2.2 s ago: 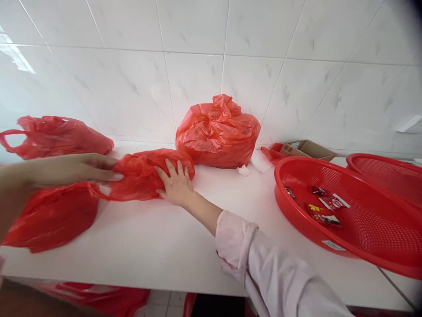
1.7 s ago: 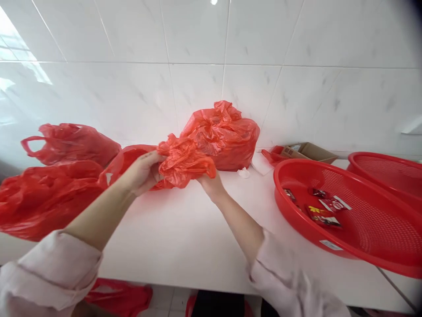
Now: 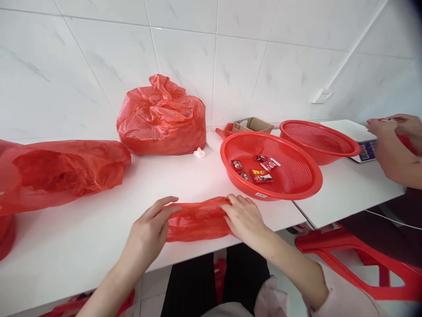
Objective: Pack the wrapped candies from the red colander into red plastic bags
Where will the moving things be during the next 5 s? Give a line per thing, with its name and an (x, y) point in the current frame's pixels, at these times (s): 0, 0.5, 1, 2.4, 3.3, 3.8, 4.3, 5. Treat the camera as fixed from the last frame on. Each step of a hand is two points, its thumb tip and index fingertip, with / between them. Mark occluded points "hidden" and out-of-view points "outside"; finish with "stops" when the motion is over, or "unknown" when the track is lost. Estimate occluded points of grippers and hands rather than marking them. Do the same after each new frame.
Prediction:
red plastic bag: (198, 220) (207, 229) (219, 237) (207, 211) (194, 208) (202, 204) (203, 206) (198, 204)
red and white wrapped candy: (244, 175) (244, 175) hidden (214, 194) (209, 209) stops
red and yellow candy packet: (261, 176) (261, 176) (261, 176) (261, 176) (201, 202) (204, 200) stops
red KitKat-style packet: (270, 164) (270, 164) (270, 164) (270, 164) (270, 164) (267, 162) (264, 160) (221, 196)
left hand: (162, 220)/(181, 212) (166, 220)/(176, 201) (190, 192)/(197, 188) (165, 187)/(183, 176) (164, 187)/(178, 173) (165, 186)/(181, 174) (165, 187)/(179, 174) (161, 186)/(178, 173)
right hand: (230, 213)/(222, 212) (250, 221)/(233, 202) (242, 178)/(240, 176) (224, 171)/(212, 169) (209, 203)/(198, 193) unknown

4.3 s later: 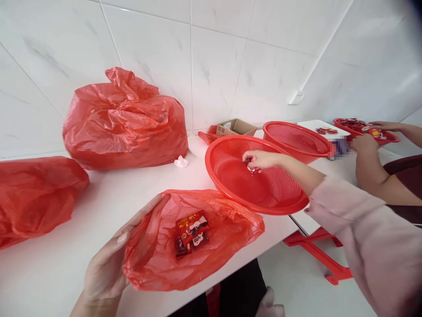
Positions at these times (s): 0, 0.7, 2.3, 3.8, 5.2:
red plastic bag: (188, 240) (182, 240) (188, 247) (189, 287) (192, 274)
red KitKat-style packet: (253, 166) (210, 225) hidden hidden hidden
left hand: (132, 226)/(154, 198) (123, 230)/(154, 198) unknown

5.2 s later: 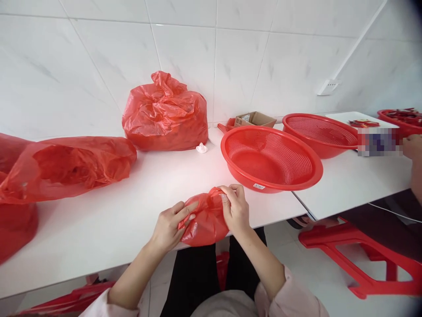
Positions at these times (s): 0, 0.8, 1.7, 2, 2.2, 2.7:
red plastic bag: (206, 218) (208, 221) (199, 215) (202, 221) (200, 221) (194, 197)
left hand: (189, 213)/(198, 203) (181, 224)/(196, 213) (166, 191)/(189, 195) (206, 189)/(202, 206) (197, 187)/(204, 193) (195, 200)/(198, 198)
right hand: (225, 195)/(219, 189) (224, 198)/(221, 202) (214, 174)/(215, 185) (185, 172)/(186, 177) (200, 171)/(201, 172) (213, 195)/(206, 189)

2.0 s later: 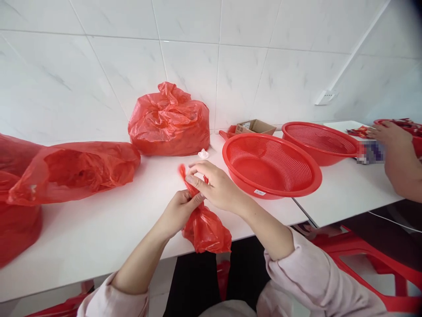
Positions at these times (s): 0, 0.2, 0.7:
red plastic bag: (205, 225) (203, 226) (197, 201)
left hand: (209, 194)/(205, 211) (201, 191)/(207, 198) (199, 205)/(201, 202)
right hand: (190, 178)/(190, 182) (204, 176)/(204, 177) (215, 200)/(209, 194)

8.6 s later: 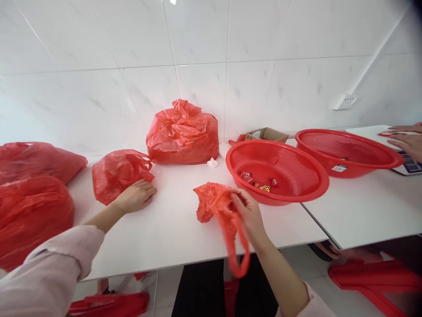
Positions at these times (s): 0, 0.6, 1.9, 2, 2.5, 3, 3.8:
red plastic bag: (221, 211) (219, 216) (207, 250) (208, 240) (223, 249) (217, 225) (237, 238)
left hand: (155, 194)/(156, 196) (183, 212)/(183, 212) (203, 215)/(202, 214) (204, 221)/(204, 218) (196, 208)/(191, 204) (181, 225)/(197, 205) (202, 219)/(199, 205)
right hand: (233, 196)/(228, 195) (246, 213)/(244, 212) (216, 239)/(207, 243) (215, 233)/(211, 237) (224, 230)/(220, 237) (239, 240)/(236, 204) (244, 173)/(245, 171)

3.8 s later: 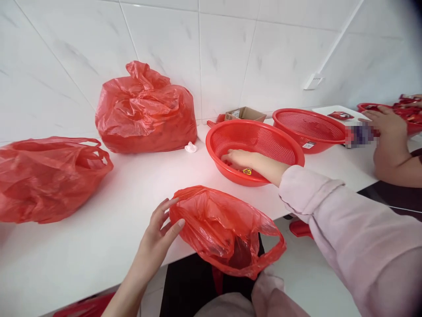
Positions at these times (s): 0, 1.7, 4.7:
red plastic bag: (223, 229) (202, 221) (187, 233)
left hand: (182, 216)/(178, 200) (167, 223)/(171, 196) (145, 223)/(141, 197)

